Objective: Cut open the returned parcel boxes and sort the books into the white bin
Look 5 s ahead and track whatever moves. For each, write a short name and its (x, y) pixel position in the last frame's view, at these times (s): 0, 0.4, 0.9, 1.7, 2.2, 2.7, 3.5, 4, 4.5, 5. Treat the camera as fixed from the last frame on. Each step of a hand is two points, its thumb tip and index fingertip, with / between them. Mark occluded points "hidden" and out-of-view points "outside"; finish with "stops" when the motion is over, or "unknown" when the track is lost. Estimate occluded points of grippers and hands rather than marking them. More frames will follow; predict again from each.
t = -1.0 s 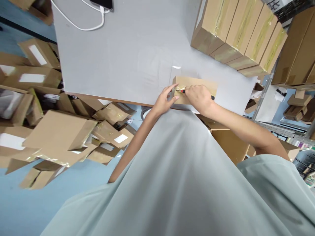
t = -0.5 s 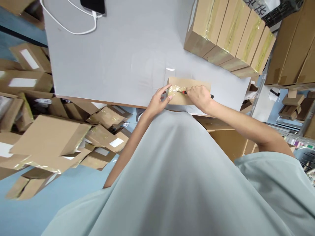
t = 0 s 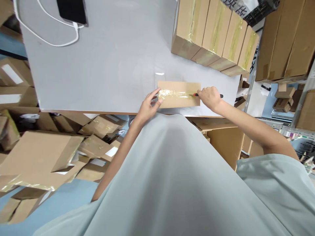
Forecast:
small taped cardboard box: (179, 94) (179, 95) (180, 96) (167, 97) (183, 99) (187, 98) (191, 96) stops
red and black utility knife: (199, 95) (208, 96) (210, 98) (195, 100) (200, 86) (205, 89) (181, 106) (183, 111) (183, 107) (177, 104)
left hand: (162, 101)/(160, 89) (163, 101)/(160, 89) (163, 101)/(161, 90) (140, 91)/(137, 85) (170, 97)/(168, 91) (172, 96)/(172, 90) (175, 94)/(174, 90) (172, 92)/(174, 90) stops
right hand: (199, 95)/(199, 95) (206, 97)/(209, 95) (208, 100)/(209, 99) (194, 94)/(193, 103) (200, 89)/(201, 82) (204, 90)/(204, 85) (185, 112)/(182, 101) (188, 118)/(185, 107) (186, 116)/(187, 104) (181, 113)/(181, 102)

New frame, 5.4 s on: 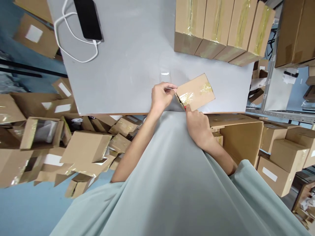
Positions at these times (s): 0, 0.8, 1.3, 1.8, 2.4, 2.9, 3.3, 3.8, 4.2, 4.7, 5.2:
small taped cardboard box: (195, 92) (192, 92) (169, 97) (168, 96) (168, 96) (169, 98) (171, 97) (171, 99) (170, 99) (172, 99) (166, 101)
red and black utility knife: (185, 108) (226, 93) (208, 96) (200, 87) (181, 85) (174, 93) (188, 117) (193, 110) (200, 109) (216, 112) (208, 98)
left hand: (175, 90)/(177, 88) (172, 87)/(174, 86) (179, 93)/(179, 80) (183, 92)/(182, 79) (183, 93)/(184, 78) (186, 95)/(188, 83) (185, 95)/(187, 81) (185, 97)/(187, 83) (185, 97)/(186, 83) (186, 94)/(184, 81) (160, 104)/(152, 96)
right hand: (190, 115)/(188, 110) (213, 91)/(211, 97) (188, 100)/(189, 106) (192, 102)/(192, 93) (187, 104)/(193, 93) (190, 104)/(194, 99) (198, 122)/(198, 123) (194, 111)/(195, 103) (193, 111)/(193, 108) (201, 111)/(201, 106) (204, 104)/(207, 101)

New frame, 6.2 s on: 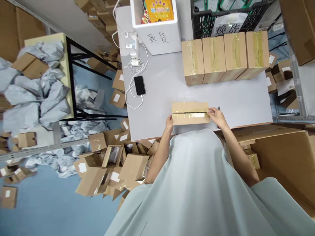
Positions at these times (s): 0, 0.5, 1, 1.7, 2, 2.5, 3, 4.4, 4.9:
left hand: (177, 114)/(177, 113) (171, 121)/(174, 121) (179, 133)/(176, 127) (184, 122)/(184, 115) (168, 124)/(167, 117) (195, 121)/(196, 116) unknown
right hand: (207, 111)/(207, 110) (205, 108)/(205, 104) (203, 96)/(205, 99) (200, 114)/(199, 107) (216, 111)/(214, 106) (210, 113)/(205, 111) (208, 114)/(203, 113) stops

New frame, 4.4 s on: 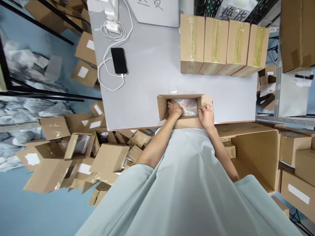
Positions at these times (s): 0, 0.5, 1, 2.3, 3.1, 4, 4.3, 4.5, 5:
small taped cardboard box: (184, 109) (186, 109) (171, 119) stops
blue children's picture book: (186, 108) (187, 107) (188, 98) (191, 100) (181, 109) (151, 105) (150, 107) stops
white translucent wrapping sheet: (186, 108) (187, 107) (198, 93) (214, 118) hidden (127, 209) outside outside (80, 232)
left hand: (181, 109)/(174, 102) (180, 106)/(178, 105) (177, 99)/(175, 98) (170, 105)/(174, 103) (146, 124)/(158, 112) (135, 106)/(135, 111) unknown
right hand: (200, 110)/(197, 109) (199, 110)/(197, 108) (200, 108)/(199, 104) (196, 104)/(192, 103) (190, 111)/(186, 103) (213, 145)/(211, 135) (206, 156)/(207, 143) (206, 156)/(216, 134) (168, 153)/(183, 132)

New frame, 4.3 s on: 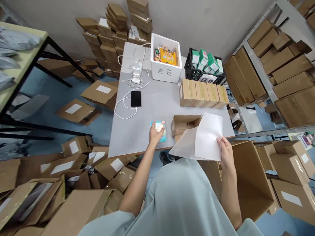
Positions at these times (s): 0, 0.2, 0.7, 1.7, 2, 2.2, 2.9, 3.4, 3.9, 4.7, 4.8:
blue children's picture book: (157, 130) (158, 131) (158, 131) (158, 131) (158, 131) (158, 131) (157, 131) (157, 124) (174, 124) stops
white translucent wrapping sheet: (201, 139) (206, 135) (190, 139) (195, 131) (186, 123) (182, 127) (186, 123) stops
right hand: (216, 137)/(214, 135) (217, 135)/(217, 128) (191, 146)/(196, 134) (197, 134)/(193, 130) (191, 127)/(187, 121) (188, 130)/(186, 122) (193, 129)/(191, 125) (175, 133)/(172, 128) (180, 125)/(175, 123) (186, 125)/(178, 118) (186, 126)/(177, 118)

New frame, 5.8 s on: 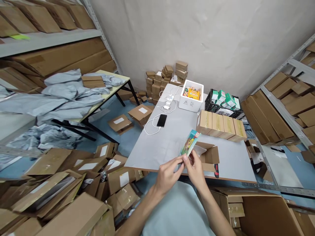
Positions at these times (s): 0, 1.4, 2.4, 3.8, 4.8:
blue children's picture book: (190, 144) (178, 146) (186, 144) (183, 147) (190, 151)
left hand: (183, 162)/(186, 160) (171, 151)/(171, 148) (181, 152)/(178, 150) (178, 156)/(176, 154) (176, 152)/(176, 147)
right hand: (184, 155)/(183, 149) (191, 161)/(190, 152) (199, 156)/(197, 152) (196, 156)/(195, 151) (199, 155)/(193, 150)

